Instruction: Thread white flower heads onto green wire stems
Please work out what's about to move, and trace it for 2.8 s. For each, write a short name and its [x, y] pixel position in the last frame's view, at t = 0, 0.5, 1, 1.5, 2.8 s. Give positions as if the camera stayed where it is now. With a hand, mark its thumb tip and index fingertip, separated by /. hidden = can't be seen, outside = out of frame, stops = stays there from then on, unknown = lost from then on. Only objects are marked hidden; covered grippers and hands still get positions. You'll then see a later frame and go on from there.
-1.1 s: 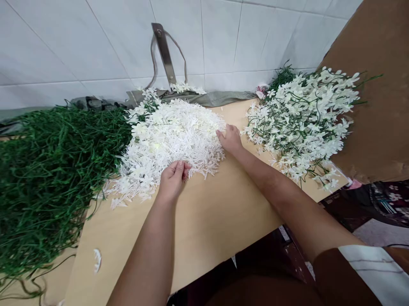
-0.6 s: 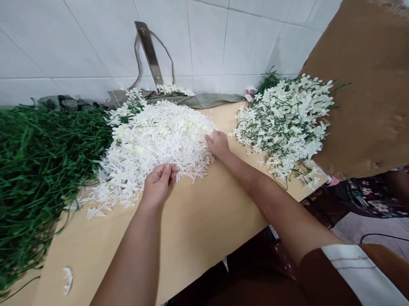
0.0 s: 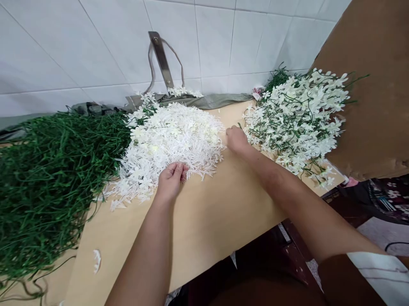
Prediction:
green wire stem with white flowers: [240, 126] [231, 133] [306, 60] hidden hidden
small white flower head: hidden [230, 140] [230, 140] [226, 140] [182, 163]
right hand: [233, 139]/[227, 136] [236, 139]/[233, 139] [296, 55]/[293, 63] [231, 139]/[228, 138] [186, 164]/[185, 163]

